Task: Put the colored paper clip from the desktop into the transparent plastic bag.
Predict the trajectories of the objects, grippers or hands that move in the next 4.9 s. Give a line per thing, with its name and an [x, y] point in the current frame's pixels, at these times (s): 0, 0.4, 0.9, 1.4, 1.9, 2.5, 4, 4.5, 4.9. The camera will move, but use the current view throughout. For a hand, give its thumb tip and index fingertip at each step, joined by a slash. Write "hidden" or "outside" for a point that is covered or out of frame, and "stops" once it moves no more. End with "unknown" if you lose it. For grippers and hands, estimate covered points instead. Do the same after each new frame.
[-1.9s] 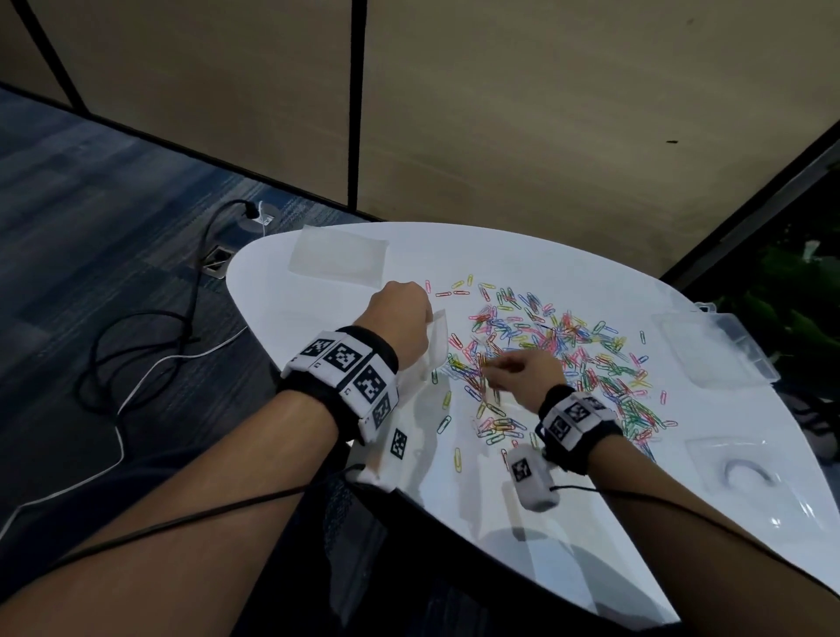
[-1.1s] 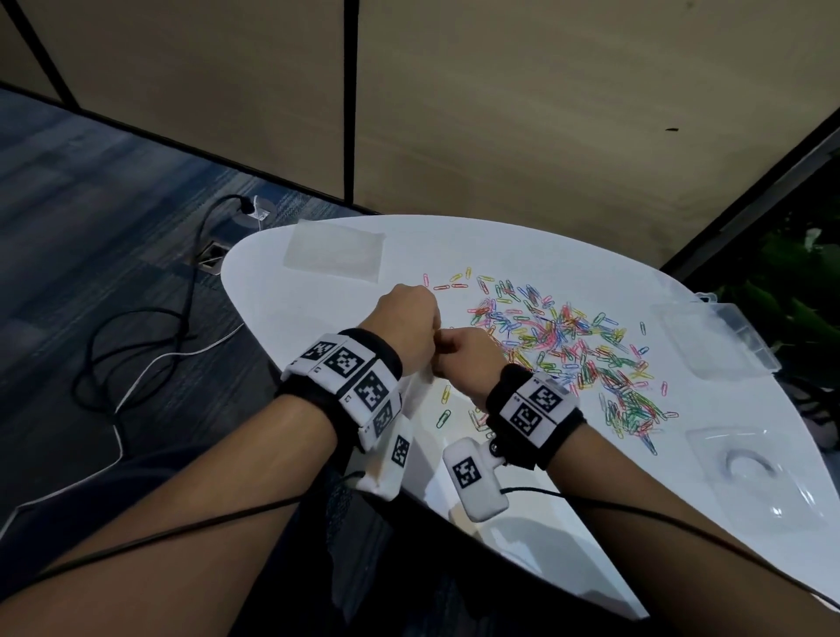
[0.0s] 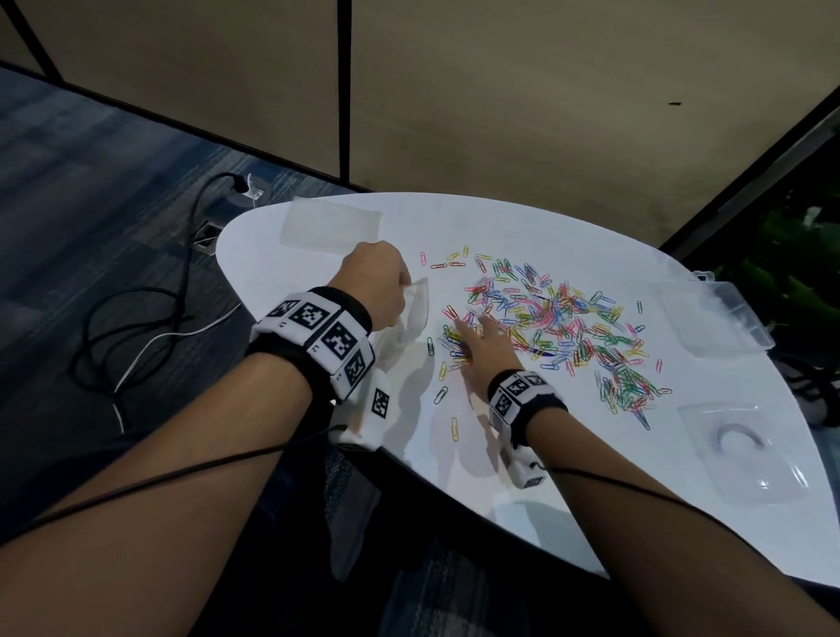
transparent plastic bag: [409, 318] [413, 315] [421, 320] [403, 341] [406, 319] [417, 319] [410, 319] [415, 321] [421, 323]
left hand: [388, 298]/[404, 285] [394, 295]/[409, 286] [403, 299]/[418, 295] [401, 298]/[417, 303] [386, 293]/[398, 284] [399, 291]/[412, 288] [390, 294]/[402, 285] [398, 296]/[410, 289] [408, 296]/[418, 292]
right hand: [471, 364]/[458, 322] [481, 346]/[473, 343] [445, 296]/[440, 290] [427, 311]/[408, 315] [428, 395]/[422, 356] [485, 350]/[477, 353] [436, 398]/[429, 357] [492, 373]/[485, 368] [500, 331]/[496, 324]

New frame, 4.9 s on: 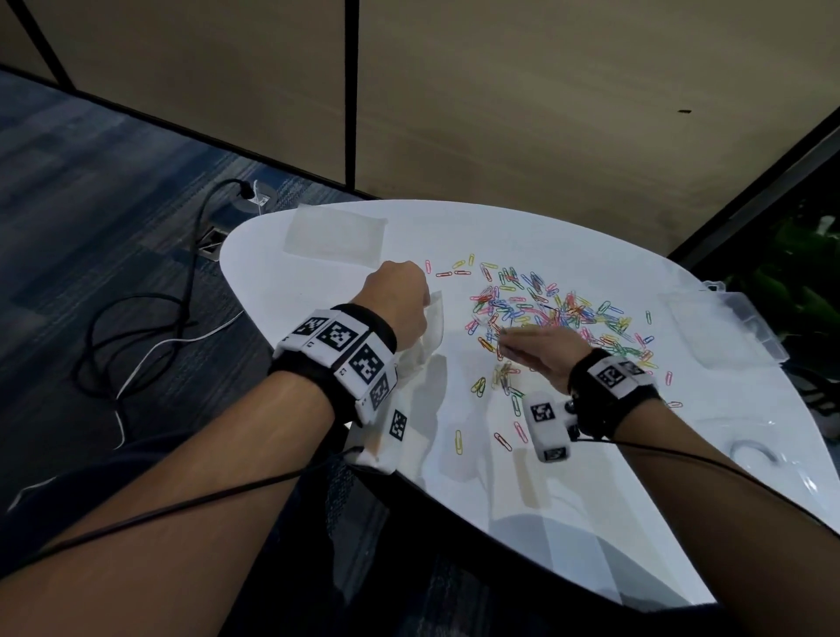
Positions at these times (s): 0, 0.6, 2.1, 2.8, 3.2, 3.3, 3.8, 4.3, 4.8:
transparent plastic bag: [425, 334] [428, 332] [479, 371] [505, 360] [502, 356] [504, 356] [504, 356] [494, 378] [491, 384]
pinch of colored paper clips: hidden hidden hidden hidden hidden [612, 392] [616, 364] [517, 343] [511, 336]
left hand: [412, 306]/[422, 302] [411, 308]/[418, 311] [481, 336]/[491, 329] [500, 320]/[509, 319] [490, 336]/[501, 317] [492, 337]/[502, 318] [488, 337]/[494, 335] [497, 342]/[509, 339] [502, 324]/[514, 337]
right hand: [505, 342]/[501, 335] [478, 311]/[455, 302] [503, 339]/[498, 337] [568, 325]/[559, 320] [614, 415]/[615, 378] [619, 405]/[609, 394] [623, 364]/[622, 360] [516, 338]/[509, 338] [512, 346]/[498, 338]

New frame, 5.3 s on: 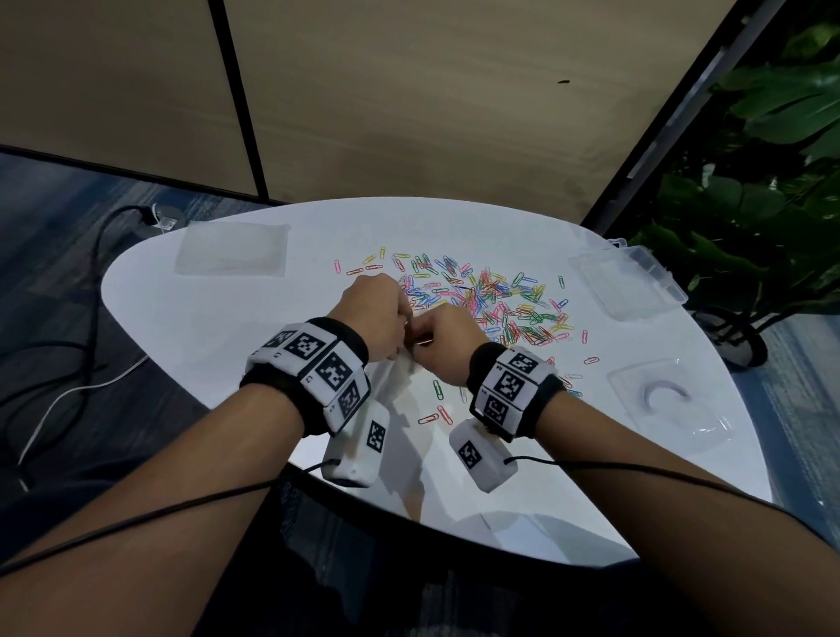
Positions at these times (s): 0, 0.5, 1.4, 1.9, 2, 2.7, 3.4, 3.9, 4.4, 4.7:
transparent plastic bag: [391, 373] [399, 345] [401, 345] [379, 370] [376, 361] [345, 338] [353, 339] [356, 354] [361, 336] [337, 342]
pinch of colored paper clips: hidden hidden hidden hidden hidden hidden [464, 350] [371, 322] hidden hidden
left hand: [393, 314]/[409, 328] [380, 310]/[392, 310] [383, 324]/[395, 316] [364, 318]/[383, 326] [354, 311]/[371, 318] [325, 317]/[338, 305] [335, 318]/[348, 308] [344, 319]/[359, 320] [337, 315]/[350, 314] [308, 315]/[324, 314]
right hand: [413, 346]/[399, 353] [525, 374]/[558, 355] [462, 313]/[460, 310] [393, 337]/[375, 339] [406, 317]/[378, 321] [442, 406]/[426, 365] [469, 348]/[462, 351] [374, 315]/[368, 314] [448, 351]/[455, 326] [447, 395]/[475, 357]

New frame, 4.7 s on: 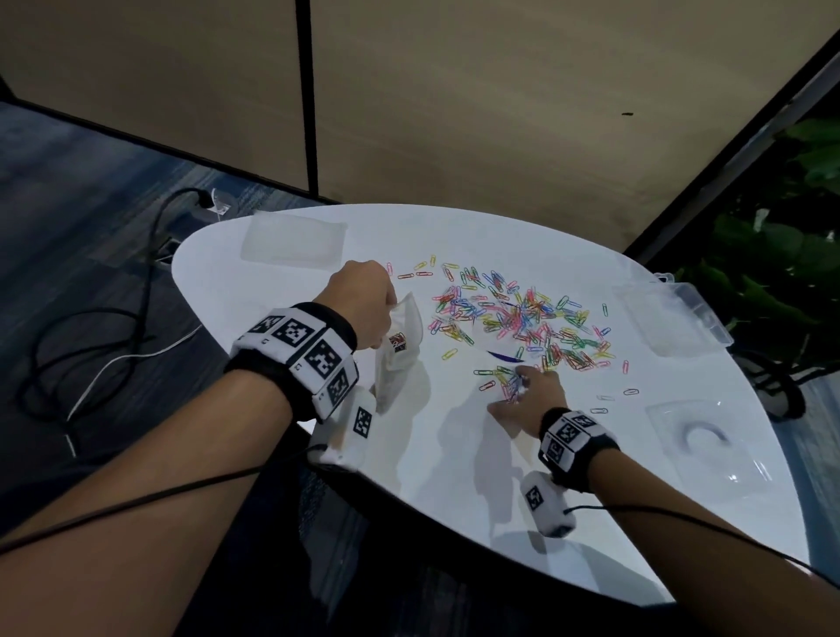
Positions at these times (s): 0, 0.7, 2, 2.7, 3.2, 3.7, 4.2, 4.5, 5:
transparent plastic bag: [400, 343] [397, 337] [404, 335] [411, 335] [424, 337] [398, 359] [381, 329] [407, 334] [455, 343]
pinch of colored paper clips: hidden hidden hidden [493, 355] [497, 299] hidden hidden hidden hidden
left hand: [377, 313]/[390, 315] [376, 305]/[391, 307] [382, 303]/[393, 307] [391, 315]/[405, 305] [406, 311]/[417, 316] [401, 311]/[417, 314] [360, 304]/[375, 298] [388, 308]/[398, 305] [440, 313]/[451, 314]
right hand: [489, 407]/[518, 374] [463, 341]/[456, 337] [459, 318]/[438, 315] [504, 355]/[500, 356] [497, 299]/[495, 297] [419, 342]/[402, 349] [409, 376]/[409, 340] [514, 391]/[509, 354] [544, 373]/[537, 372]

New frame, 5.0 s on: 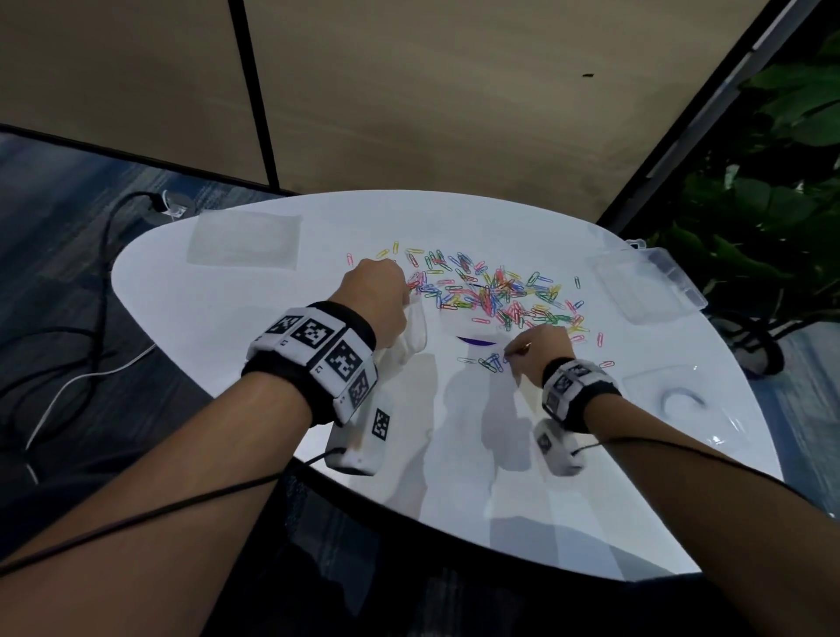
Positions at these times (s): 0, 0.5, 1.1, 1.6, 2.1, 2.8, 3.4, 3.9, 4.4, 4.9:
transparent plastic bag: [409, 334] [451, 354] [447, 335] [439, 333] [441, 335] [427, 358] [433, 334] [419, 338] [425, 337] [418, 350]
left hand: [390, 304]/[404, 303] [444, 314]/[446, 329] [430, 298]/[439, 299] [419, 302]/[431, 303] [421, 304]/[434, 304] [427, 310]/[443, 313] [413, 300]/[419, 302] [397, 299]/[410, 300] [407, 301]/[419, 296] [410, 301]/[419, 299]
right hand: [515, 354]/[508, 354] [469, 321]/[462, 321] [582, 359]/[604, 350] [527, 338]/[525, 322] [534, 318]/[532, 317] [451, 331]/[432, 342] [530, 398]/[562, 356] [492, 329]/[491, 307] [511, 311]/[512, 316] [427, 311]/[423, 307]

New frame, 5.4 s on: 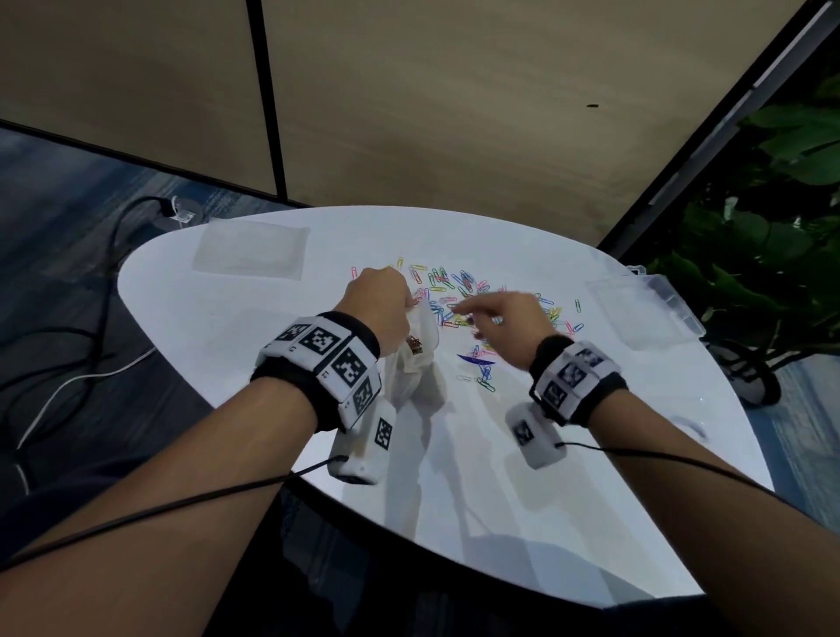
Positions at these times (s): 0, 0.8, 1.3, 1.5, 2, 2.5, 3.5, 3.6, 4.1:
transparent plastic bag: [416, 345] [422, 353] [437, 357] [435, 375] [425, 376] [423, 355] [444, 365] [450, 364] [427, 368]
pinch of colored paper clips: hidden [501, 341] [468, 311] [445, 336] hidden hidden hidden hidden hidden
left hand: [396, 314]/[412, 306] [407, 321]/[419, 321] [421, 328]/[429, 331] [432, 330]/[434, 330] [426, 327]/[439, 328] [401, 324]/[414, 327] [431, 340]/[438, 336] [435, 339]/[442, 339] [423, 317]/[437, 319]
right hand: [480, 312]/[454, 307] [510, 342]/[503, 342] [478, 311]/[469, 305] [447, 336]/[443, 333] [445, 355]/[428, 347] [504, 381]/[534, 350] [515, 326]/[511, 324] [505, 323]/[498, 314] [515, 313]/[503, 309]

